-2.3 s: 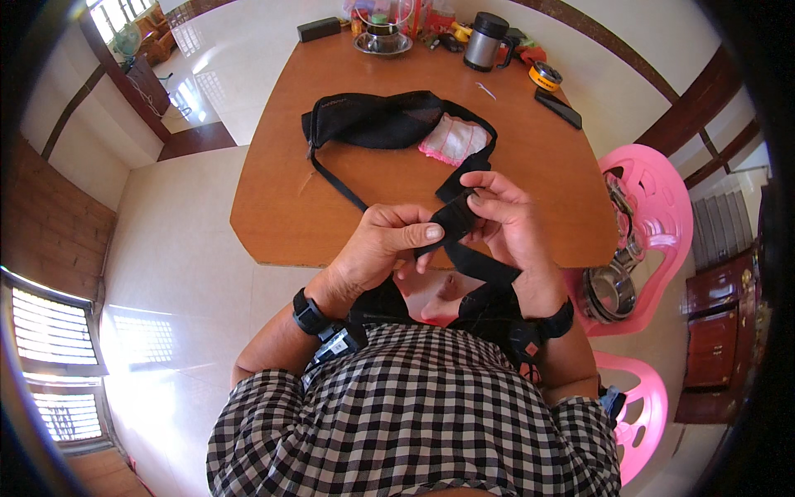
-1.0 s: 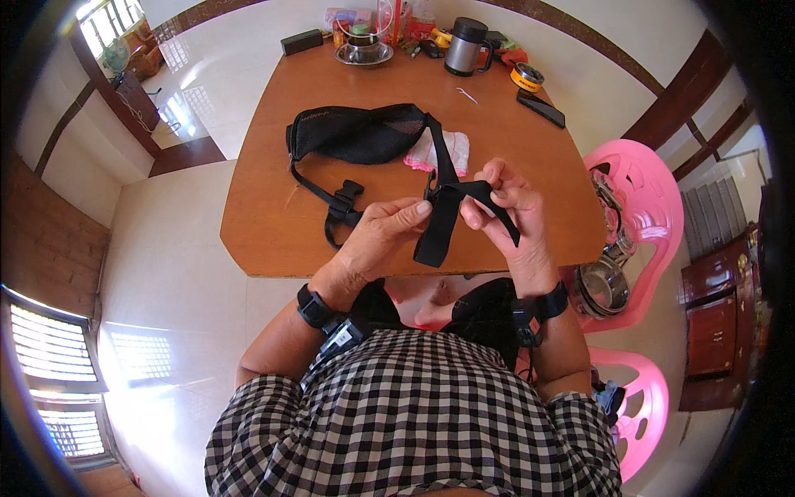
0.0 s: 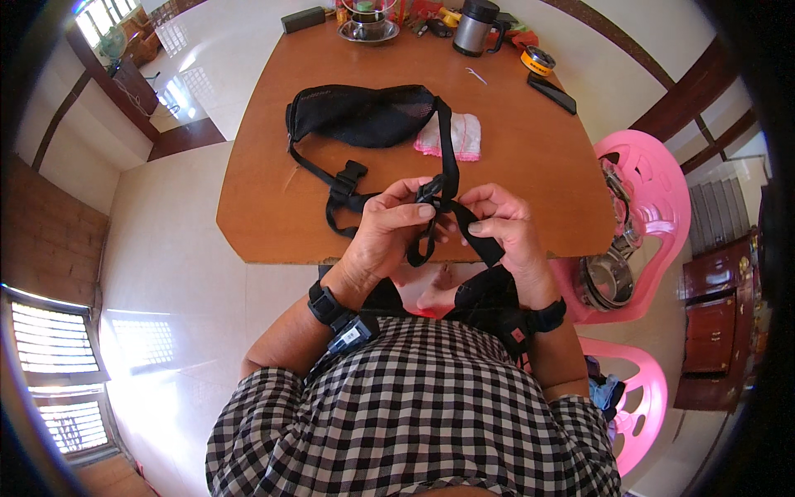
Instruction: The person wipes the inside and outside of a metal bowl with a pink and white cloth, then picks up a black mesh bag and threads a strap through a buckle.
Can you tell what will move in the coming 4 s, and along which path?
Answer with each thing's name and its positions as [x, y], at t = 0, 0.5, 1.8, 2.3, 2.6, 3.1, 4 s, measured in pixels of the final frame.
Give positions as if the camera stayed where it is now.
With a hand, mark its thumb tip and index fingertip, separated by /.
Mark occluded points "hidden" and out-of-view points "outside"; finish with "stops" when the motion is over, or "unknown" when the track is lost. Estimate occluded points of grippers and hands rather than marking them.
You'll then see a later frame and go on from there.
left hand: [428, 211]/[438, 182] [412, 207]/[421, 177] [432, 208]/[430, 183] [458, 212]/[458, 190] [475, 202]/[473, 178] [423, 193]/[420, 191] [481, 225]/[477, 180]
right hand: [477, 228]/[463, 199] [492, 218]/[482, 193] [510, 183]/[505, 169] [525, 176]/[513, 164] [527, 174]/[514, 163] [544, 172]/[537, 161] [504, 190]/[505, 178]

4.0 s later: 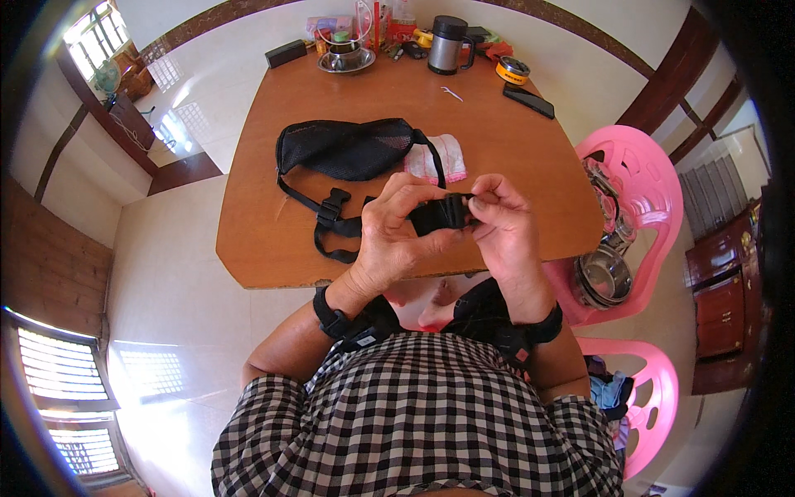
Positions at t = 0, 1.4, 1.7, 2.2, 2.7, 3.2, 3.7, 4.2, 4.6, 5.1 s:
black mesh waist bag: [345, 150] [344, 159] [347, 164] [347, 159] [337, 155] [344, 158] [356, 164] [338, 154] [386, 187] [351, 177]
left hand: [456, 237]/[447, 195] [445, 238]/[431, 206] [427, 242]/[419, 209] [424, 223]/[419, 184] [436, 204]/[439, 183] [440, 209]/[436, 198] [462, 225]/[463, 197] [415, 145]/[424, 146] [357, 108]/[369, 92] [232, 234]/[230, 209]
right hand: [476, 201]/[475, 190] [481, 200]/[484, 190] [490, 193]/[491, 187] [475, 191]/[461, 185] [481, 216]/[470, 217] [504, 193]/[494, 208] [479, 195]/[479, 201] [473, 141]/[475, 129] [410, 202]/[412, 192] [409, 220]/[406, 203]

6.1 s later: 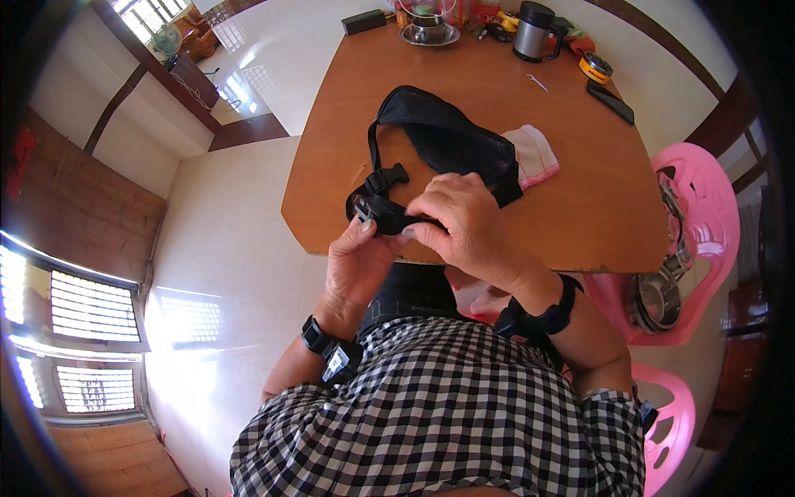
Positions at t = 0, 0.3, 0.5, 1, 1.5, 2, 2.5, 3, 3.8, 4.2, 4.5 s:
black mesh waist bag: [450, 139] [448, 140] [448, 140] [450, 139] [462, 135] [465, 135] [461, 136] [458, 128] [481, 129] stops
left hand: [371, 219]/[384, 194] [387, 233]/[387, 220] [392, 238]/[391, 226] [388, 230]/[390, 217] [393, 240]/[383, 228] [419, 255]/[412, 238] [383, 190]/[372, 167] [344, 166]/[345, 153] [437, 214]/[440, 192] [476, 224]/[464, 189] [467, 209]/[483, 203]
right hand: [417, 221]/[425, 212] [434, 229]/[436, 225] [450, 230]/[443, 225] [460, 239]/[464, 227] [500, 207]/[496, 194] [449, 250]/[447, 234] [461, 268]/[455, 258] [475, 162]/[461, 148] [499, 156]/[501, 138] [489, 193]/[477, 173] [522, 176]/[513, 157]

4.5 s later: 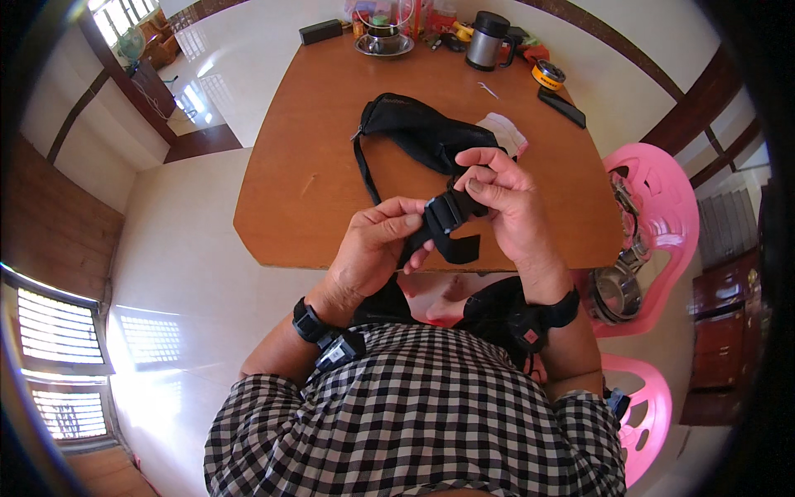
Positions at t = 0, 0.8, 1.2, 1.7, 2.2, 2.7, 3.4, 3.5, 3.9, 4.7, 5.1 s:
left hand: [416, 214]/[432, 207] [422, 202]/[429, 202] [417, 193]/[419, 189] [405, 201]/[438, 204] [398, 185]/[432, 187] [395, 198]/[422, 200] [404, 226]/[434, 214] [411, 228]/[437, 213] [416, 216]/[436, 222] [424, 212]/[439, 206] [441, 230]/[434, 203]
right hand: [471, 179]/[462, 161] [458, 216]/[458, 191] [469, 205]/[461, 201] [461, 202]/[457, 199] [446, 216]/[449, 213] [435, 261]/[442, 253] [467, 215]/[477, 210] [468, 211]/[476, 210] [478, 188]/[477, 208] [490, 173]/[484, 194] [457, 174]/[443, 193]

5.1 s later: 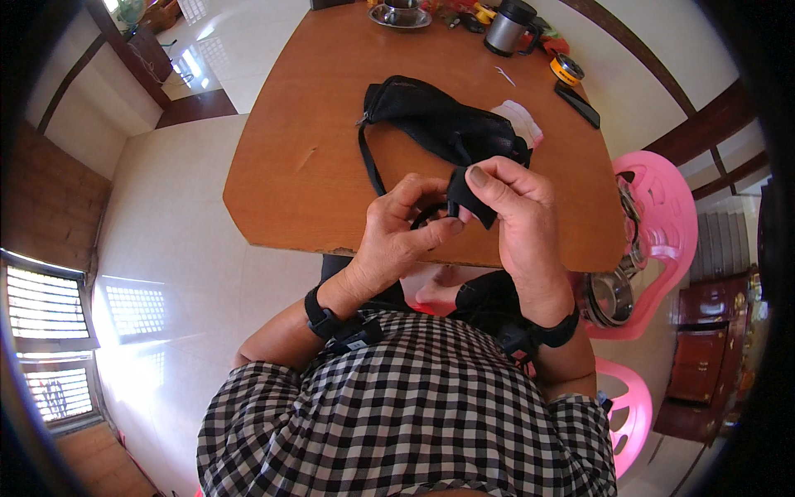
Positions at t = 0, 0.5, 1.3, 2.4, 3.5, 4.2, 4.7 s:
black mesh waist bag: [443, 122] [441, 122] [440, 124] [446, 125] [452, 124] [460, 125] [465, 127]
left hand: [455, 222]/[450, 191] [406, 188]/[413, 179] [409, 199]/[412, 187] [409, 206]/[405, 190] [440, 264]/[442, 230] [433, 264]/[436, 244] [420, 256]/[437, 238]
right hand: [484, 166]/[465, 184] [424, 228]/[447, 172] [444, 212]/[450, 197] [456, 215]/[460, 201] [458, 230]/[463, 210] [444, 229]/[457, 215] [439, 224]/[451, 214]

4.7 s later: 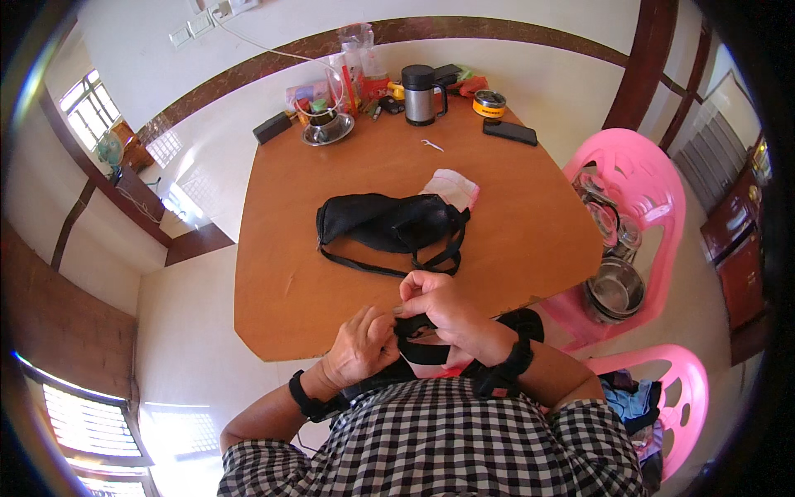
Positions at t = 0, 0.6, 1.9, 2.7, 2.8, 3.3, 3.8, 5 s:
black mesh waist bag: [390, 222] [388, 223] [383, 226] [386, 227] [385, 227] [378, 226] [378, 225] [367, 229]
white dental floss pick: [432, 144] [432, 144] [446, 152] [493, 258] [495, 263] [477, 291] [483, 324] [361, 294]
left hand: [390, 337]/[394, 321] [392, 312]/[391, 293] [369, 316]/[361, 306] [348, 307]/[349, 268] [353, 314]/[357, 270] [364, 309]/[359, 276] [350, 280]/[365, 264] [341, 281]/[361, 281]
right hand: [398, 308]/[404, 297] [396, 286]/[406, 274] [463, 155]/[457, 158] [507, 251]/[495, 244] [503, 255]/[490, 250] [492, 289]/[485, 274] [489, 316]/[483, 303] [387, 284]/[384, 279]

